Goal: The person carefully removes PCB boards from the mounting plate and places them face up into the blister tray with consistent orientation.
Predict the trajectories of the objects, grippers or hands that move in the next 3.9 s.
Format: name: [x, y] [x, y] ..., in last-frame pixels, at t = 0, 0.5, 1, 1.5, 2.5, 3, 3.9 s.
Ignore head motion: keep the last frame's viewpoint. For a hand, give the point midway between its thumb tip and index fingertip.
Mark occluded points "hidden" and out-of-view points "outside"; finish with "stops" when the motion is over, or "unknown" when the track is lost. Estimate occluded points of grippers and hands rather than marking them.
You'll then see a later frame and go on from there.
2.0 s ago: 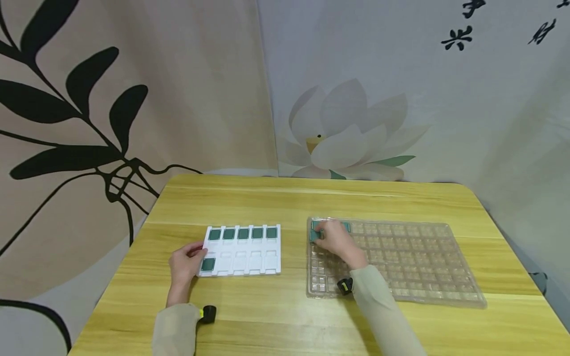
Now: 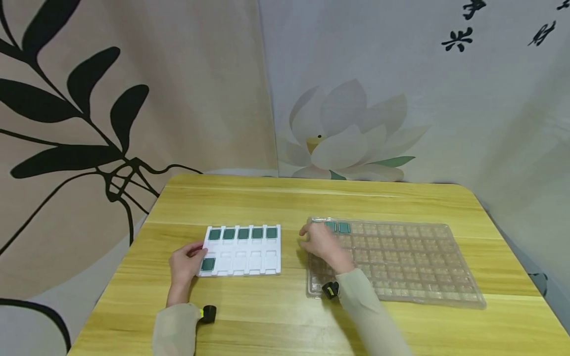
small green square PCB: [208, 264] [208, 264] [208, 264] [208, 264] [208, 264] [207, 264] [223, 259]
right hand: [294, 239] [270, 244] [252, 250] [232, 256] [206, 265] [206, 268] [222, 263]

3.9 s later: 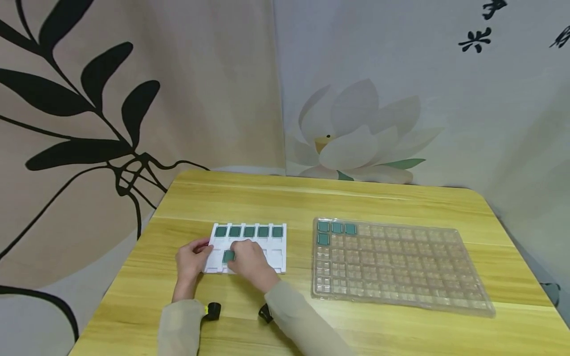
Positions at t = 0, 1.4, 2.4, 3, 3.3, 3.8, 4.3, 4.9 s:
small green square PCB: [229, 256] [301, 241] [338, 239] stops
right hand: [227, 261] [298, 241] [334, 241] [333, 240] [333, 240] [324, 236] [299, 229] [277, 231]

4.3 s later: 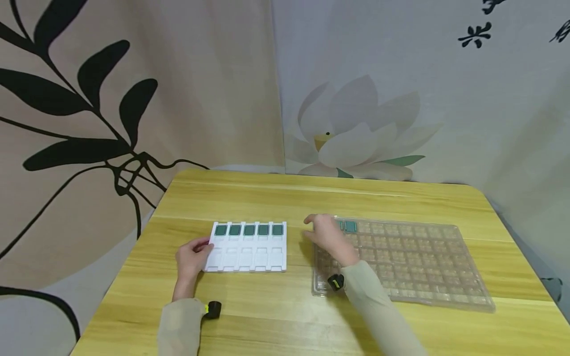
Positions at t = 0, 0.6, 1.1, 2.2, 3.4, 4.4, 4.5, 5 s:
small green square PCB: [278, 229] [278, 229] [278, 229] [278, 229] [302, 228] [348, 228] [351, 229] [351, 236]
right hand: [299, 227] [277, 229] [272, 230] [274, 230] [298, 229] [339, 230] [342, 231] [347, 237]

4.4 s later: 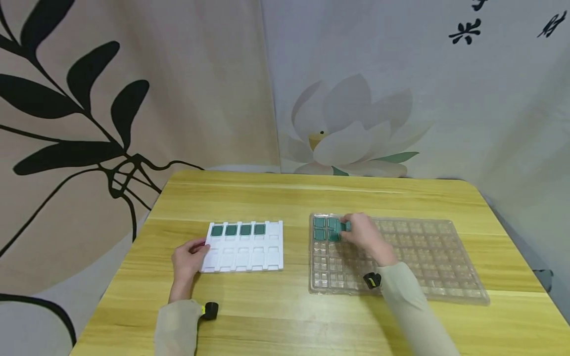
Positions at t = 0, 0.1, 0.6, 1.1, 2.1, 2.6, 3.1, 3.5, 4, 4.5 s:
right hand: [335, 228] [339, 230] [343, 235] [344, 236] [309, 228] [288, 226] [270, 228] [260, 229] [257, 232] [258, 233]

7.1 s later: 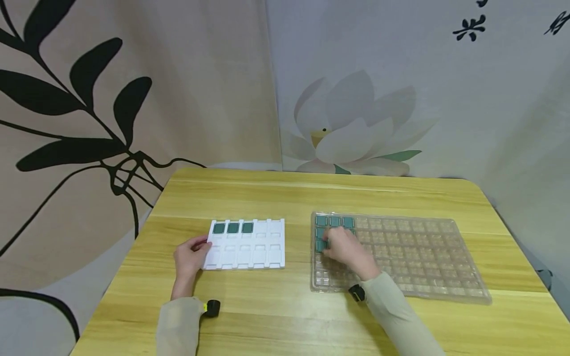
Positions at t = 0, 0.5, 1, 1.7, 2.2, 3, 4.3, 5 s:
small green square PCB: [247, 227] [247, 227] [247, 227] [247, 227] [247, 227] [246, 227] [255, 227] [278, 226]
right hand: [317, 247] [317, 247] [315, 240] [286, 228] [261, 225] [242, 228] [250, 228] [272, 227]

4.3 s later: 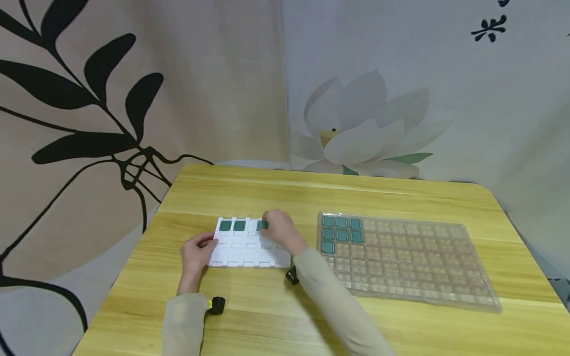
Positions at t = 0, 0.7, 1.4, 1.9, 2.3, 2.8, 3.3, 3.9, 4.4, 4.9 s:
small green square PCB: [262, 225] [285, 226] [316, 227] [339, 236] [344, 244] [343, 247] hidden hidden [343, 248] [343, 248]
right hand: [257, 226] [279, 226] [308, 228] [328, 237] [336, 245] [336, 248] [327, 239] [299, 232] [270, 227] [245, 224]

